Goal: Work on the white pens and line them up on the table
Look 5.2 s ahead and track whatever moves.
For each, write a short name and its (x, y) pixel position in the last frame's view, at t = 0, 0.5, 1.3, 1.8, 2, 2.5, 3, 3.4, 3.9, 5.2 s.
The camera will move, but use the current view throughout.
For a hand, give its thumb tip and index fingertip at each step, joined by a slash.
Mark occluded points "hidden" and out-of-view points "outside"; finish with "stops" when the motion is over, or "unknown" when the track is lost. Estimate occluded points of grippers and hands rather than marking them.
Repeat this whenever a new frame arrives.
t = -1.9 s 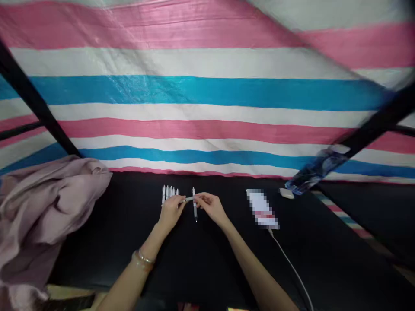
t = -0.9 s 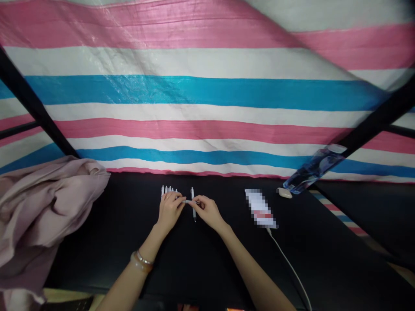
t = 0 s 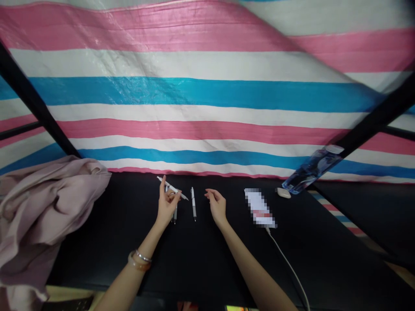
white pen with grey grip: (172, 188) (174, 189) (172, 190) (172, 190) (173, 191) (176, 193) (179, 196) (187, 198) (189, 200) (189, 204)
left hand: (180, 193)/(164, 177) (183, 196)/(159, 177) (181, 194)/(155, 178) (180, 193)/(158, 178) (180, 194)/(159, 179) (181, 195)/(163, 179) (182, 198)/(169, 181) (187, 202)/(186, 203) (190, 203)/(189, 207) (186, 200)/(186, 201)
right hand: (210, 190)/(206, 190) (208, 191)/(205, 191) (207, 192)/(204, 192) (207, 193)/(204, 192) (207, 193)/(204, 192) (205, 193)/(202, 193) (201, 195)/(199, 193) (193, 201)/(192, 196) stops

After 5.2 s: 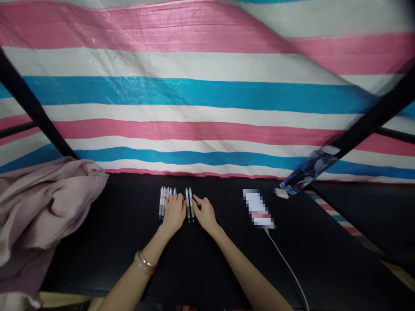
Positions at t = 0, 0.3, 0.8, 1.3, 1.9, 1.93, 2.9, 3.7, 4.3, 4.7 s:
white pen with grey grip: (174, 193) (175, 197) (173, 194) (180, 197) (179, 196) (179, 197) (180, 200) (180, 199) (190, 207) (190, 203)
left hand: (184, 201)/(184, 202) (176, 200)/(173, 200) (173, 189)/(174, 196) (176, 192)/(182, 197) (176, 190)/(182, 197) (175, 190)/(182, 198) (175, 195)/(182, 202) (177, 194)/(181, 210) (190, 205)/(186, 222) (188, 198)/(190, 211)
right hand: (193, 201)/(191, 195) (195, 200)/(194, 193) (195, 199)/(190, 195) (193, 203)/(187, 196) (192, 202)/(187, 199) (192, 202)/(187, 199) (191, 203)/(186, 198) (194, 200)/(191, 201) (197, 197)/(199, 210) (199, 197)/(200, 207)

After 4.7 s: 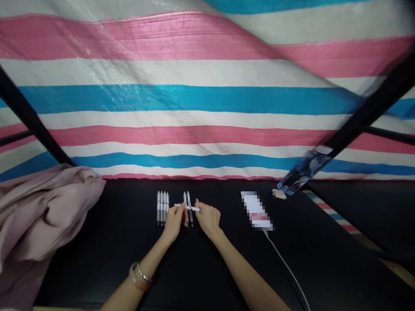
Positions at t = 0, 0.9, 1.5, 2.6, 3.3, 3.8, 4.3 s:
white pen with grey grip: (187, 207) (178, 202) (177, 202) (175, 197) (168, 194) (170, 195) (174, 198)
left hand: (185, 202)/(188, 216) (167, 194)/(167, 199) (169, 194)/(168, 200) (163, 193)/(165, 200) (159, 192)/(162, 199) (160, 192)/(163, 200) (165, 193)/(167, 202)
right hand: (197, 201)/(198, 211) (192, 204)/(190, 207) (190, 205)/(188, 198) (200, 203)/(188, 196) (199, 202)/(195, 191) (200, 201)/(198, 197) (200, 202)/(194, 199)

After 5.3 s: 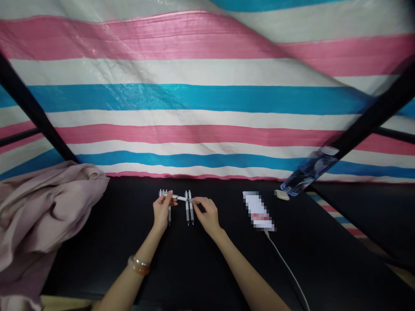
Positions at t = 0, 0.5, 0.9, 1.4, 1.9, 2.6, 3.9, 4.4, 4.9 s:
left hand: (173, 193)/(174, 198) (171, 192)/(173, 197) (169, 191)/(171, 196) (168, 191)/(171, 197) (168, 191)/(171, 198) (169, 191)/(171, 198) (176, 195)/(166, 187) (177, 196)/(167, 186) (178, 196)/(169, 188)
right hand: (195, 203)/(191, 202) (192, 204)/(189, 202) (197, 201)/(194, 204) (192, 204)/(191, 210) (187, 208)/(188, 208) (187, 209)/(187, 207) (201, 199)/(196, 205) stops

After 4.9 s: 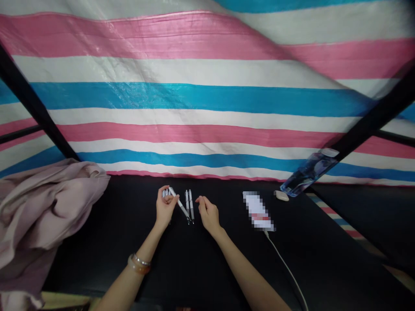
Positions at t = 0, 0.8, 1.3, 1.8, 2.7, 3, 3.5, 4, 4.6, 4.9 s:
white pen with grey grip: (179, 202) (179, 202) (189, 195) (181, 200) (184, 206) stops
left hand: (179, 195)/(170, 187) (181, 196)/(169, 183) (190, 205)/(190, 210) (183, 204)/(181, 211) stops
right hand: (201, 199)/(195, 204) (187, 209)/(190, 211) (188, 208)/(190, 215) (194, 204)/(191, 203) (193, 205)/(193, 198) stops

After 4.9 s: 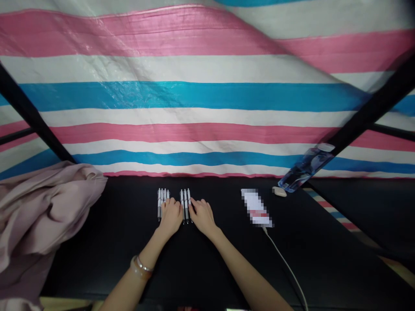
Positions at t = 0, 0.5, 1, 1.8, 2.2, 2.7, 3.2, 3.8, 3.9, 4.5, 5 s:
white pen with grey grip: (168, 195) (168, 195) (168, 195) (168, 195) (168, 195) (172, 200) (168, 192) (174, 198) stops
left hand: (181, 205)/(180, 211) (182, 204)/(180, 210) (183, 204)/(180, 210) (183, 205)/(181, 210) (178, 200)/(176, 203) (173, 202)/(170, 204) (169, 191)/(170, 195) (175, 196)/(178, 200) (174, 194)/(179, 198) stops

